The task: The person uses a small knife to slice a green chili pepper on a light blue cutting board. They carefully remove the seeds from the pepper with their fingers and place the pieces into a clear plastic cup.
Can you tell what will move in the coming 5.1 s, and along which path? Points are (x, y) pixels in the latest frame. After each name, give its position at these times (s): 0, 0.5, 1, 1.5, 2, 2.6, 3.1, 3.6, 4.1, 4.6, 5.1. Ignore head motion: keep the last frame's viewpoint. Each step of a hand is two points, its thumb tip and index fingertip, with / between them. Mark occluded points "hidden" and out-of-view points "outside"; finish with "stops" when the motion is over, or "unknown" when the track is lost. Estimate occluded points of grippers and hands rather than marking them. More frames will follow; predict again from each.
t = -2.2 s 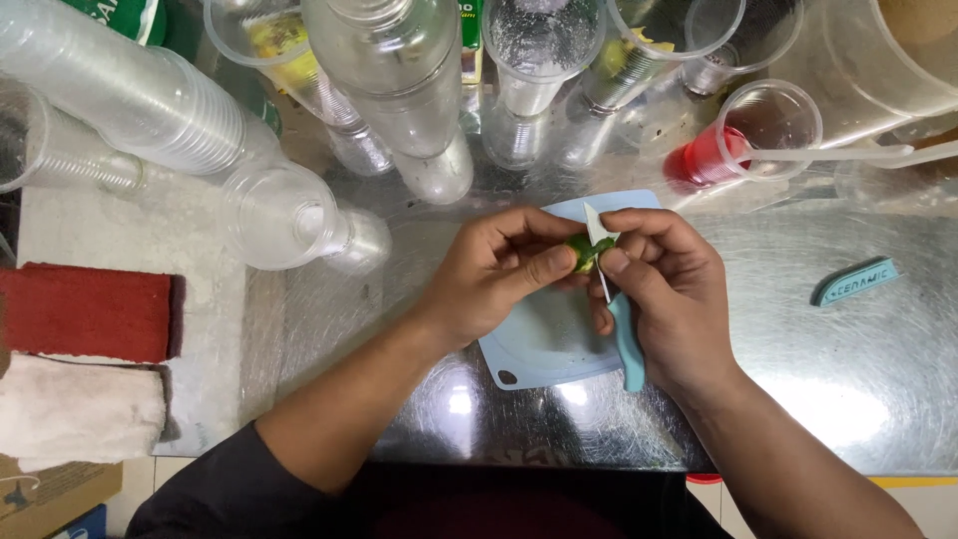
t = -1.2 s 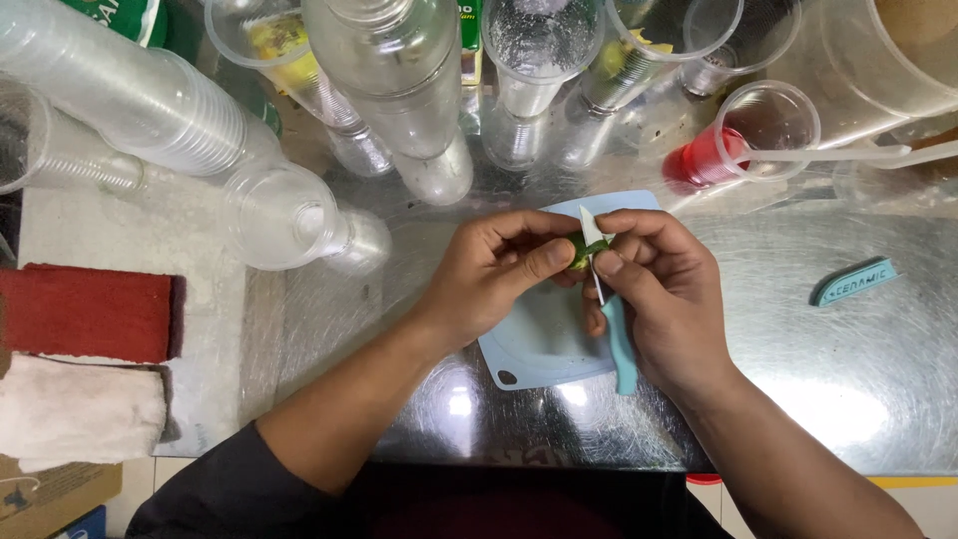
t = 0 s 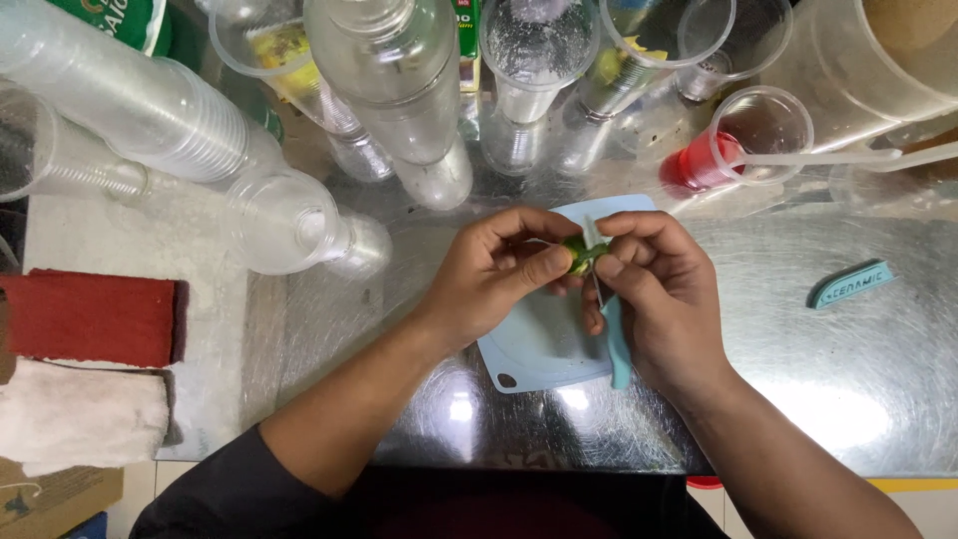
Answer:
small knife with teal handle: (609, 304) (621, 278) (610, 282) (616, 274) (611, 275) (607, 279) (604, 289) (604, 290) (615, 284) stops
left hand: (568, 255)/(577, 234) (565, 252)/(570, 227) (572, 271)/(587, 229) (563, 263)/(569, 225) (555, 248)/(581, 205) (570, 261)/(575, 215) (570, 262)/(568, 215) (569, 261)/(576, 222) (560, 259)/(558, 228) (573, 265)/(576, 227) (575, 271)/(576, 238)
right hand: (602, 261)/(599, 227) (629, 239)/(628, 197) (608, 247)/(609, 220) (622, 241)/(622, 218) (611, 244)/(615, 220) (601, 249)/(609, 219) (609, 254)/(613, 216) (606, 255)/(612, 220) (622, 251)/(626, 214) (610, 256)/(614, 220) (612, 255)/(611, 222)

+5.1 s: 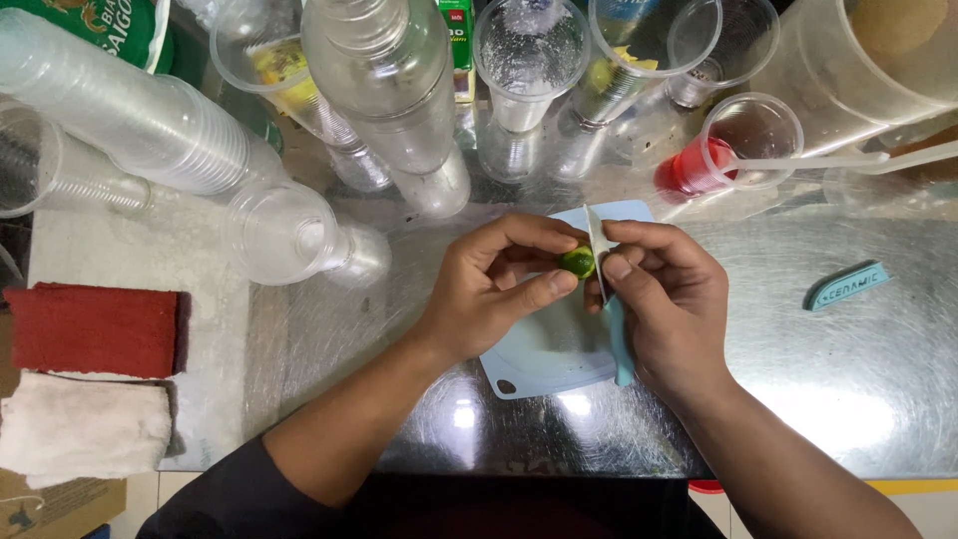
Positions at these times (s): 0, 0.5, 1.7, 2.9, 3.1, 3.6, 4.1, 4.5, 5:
small knife with teal handle: (609, 296) (610, 300) (607, 312) (608, 315) (603, 305) (607, 315) stops
small round green fruit: (578, 262) (575, 259) (571, 261) (569, 259) (571, 262) (569, 259) (566, 256) stops
left hand: (572, 278)/(572, 246) (571, 273)/(572, 242) (568, 272)/(565, 247) (566, 270)/(563, 245) (567, 274)/(566, 249) (564, 271)/(561, 250) (565, 267)/(557, 246) stops
right hand: (608, 262)/(607, 229) (608, 260)/(604, 230) (600, 272)/(598, 246) (600, 273)/(597, 248) (598, 265)/(597, 240) (598, 272)/(595, 247) stops

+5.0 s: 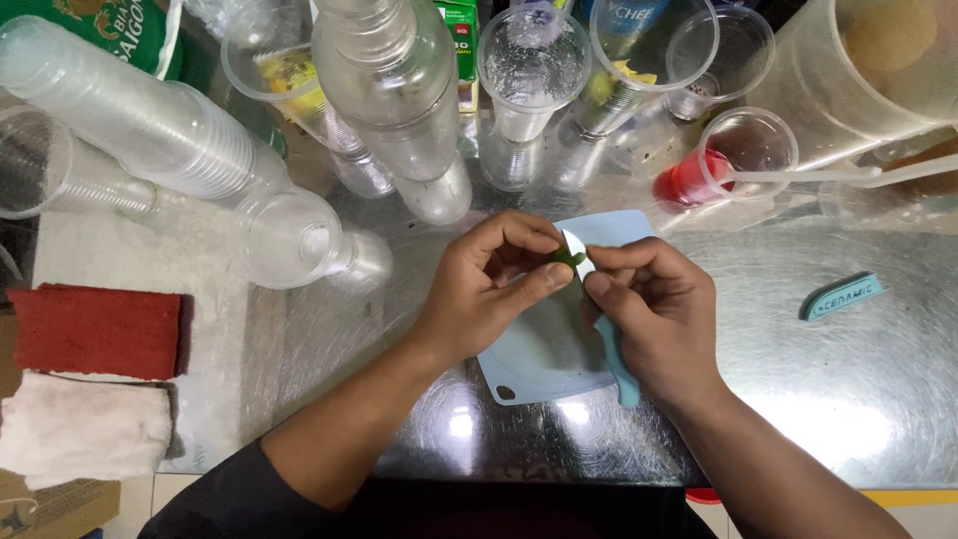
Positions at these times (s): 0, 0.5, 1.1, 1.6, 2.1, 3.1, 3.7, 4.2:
small knife with teal handle: (603, 320) (597, 314) (602, 313) (605, 308) (607, 318) (608, 372) (597, 405) (603, 362)
small round green fruit: (561, 260) (565, 260) (566, 257) (571, 264) (570, 265) (588, 309) (603, 322) (601, 313)
left hand: (562, 269)/(553, 252) (563, 269)/(554, 252) (568, 274)/(559, 240) (573, 282)/(569, 248) (572, 281)/(567, 246) (590, 340)/(582, 285) (597, 347)/(600, 299) (601, 339)/(601, 289)
right hand: (592, 280)/(593, 255) (587, 274)/(589, 249) (596, 271)/(594, 247) (597, 266)/(592, 242) (595, 274)/(594, 247) (619, 330)/(622, 294) (617, 370)/(624, 340) (620, 314)/(619, 297)

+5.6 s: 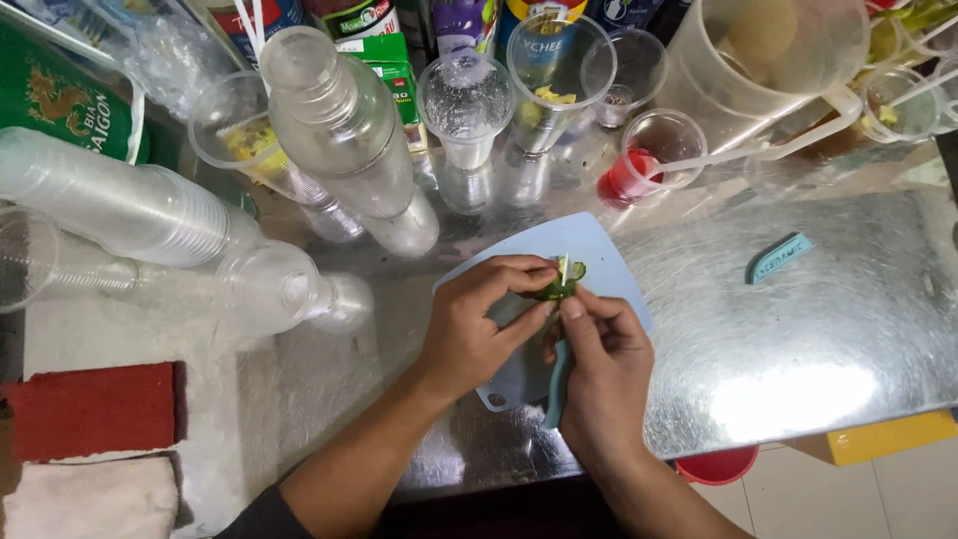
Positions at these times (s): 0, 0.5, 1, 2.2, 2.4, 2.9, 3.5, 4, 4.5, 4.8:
small knife with teal handle: (561, 346) (556, 349) (609, 316) hidden hidden (636, 311) (627, 346) (633, 330) (640, 312) (684, 315)
small round green fruit: (551, 287) (544, 286) (522, 272) stops
curled strip of green peel: (575, 273) (572, 274) (568, 276) (553, 324) (543, 323) (559, 327) (573, 320) (570, 322) (566, 324) (560, 321)
left hand: (552, 303)/(550, 282) (550, 304)/(547, 281) (521, 298)/(527, 247) (513, 283)/(523, 237) (512, 282)/(520, 237) (511, 347)/(552, 321) (538, 359)/(564, 332) (535, 374)/(557, 340) (537, 369)/(551, 337) (552, 360)/(543, 338)
right hand: (567, 306)/(567, 301) (565, 309)/(561, 300) (608, 334)/(603, 295) (564, 325)/(559, 328) (566, 321)/(572, 311) (634, 349)/(623, 260) (646, 348)/(634, 331) (656, 336)/(645, 312) (651, 321)/(651, 293) (675, 321)/(674, 304)

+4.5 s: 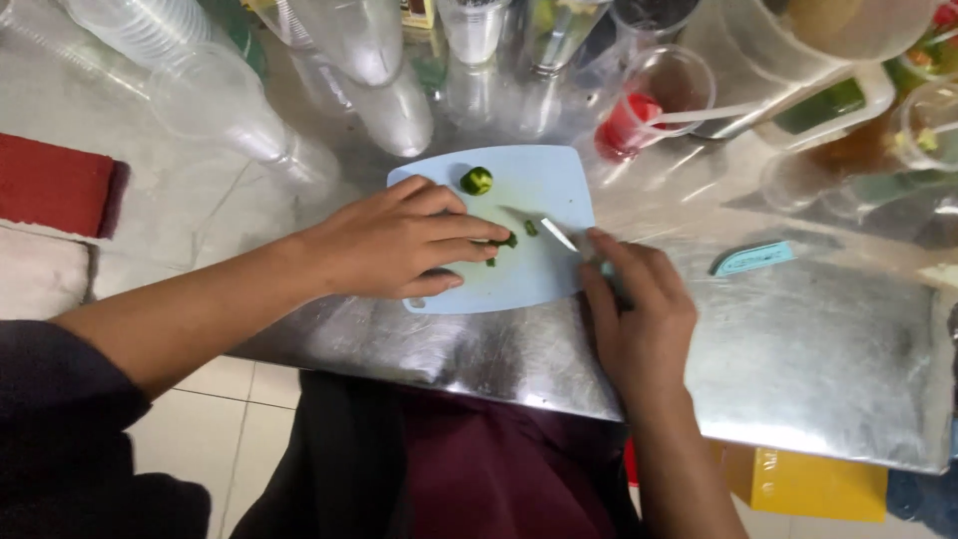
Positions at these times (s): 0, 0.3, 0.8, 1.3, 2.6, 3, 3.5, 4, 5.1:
small knife with teal handle: (579, 250) (621, 265) (607, 322) (590, 252) (580, 266) (573, 273) (571, 290) (555, 297) (544, 296)
curled strip of green peel: (504, 243) (500, 238) (499, 225) (498, 220) (508, 221) stops
left hand: (461, 277)/(486, 251) (478, 273)/(478, 250) (470, 243)/(486, 237) (475, 234)/(483, 238) (479, 227)/(493, 223) (480, 233)/(491, 229) (481, 240)/(502, 218) (480, 237)/(498, 224) (479, 247)/(503, 229)
right hand: (588, 264)/(595, 232) (610, 270)/(615, 250) (584, 304)/(609, 294) (549, 235)/(567, 221) (546, 252)/(549, 245) (534, 253)/(538, 245) (542, 256)/(557, 253) (535, 252)/(547, 260) (526, 254)/(536, 248)

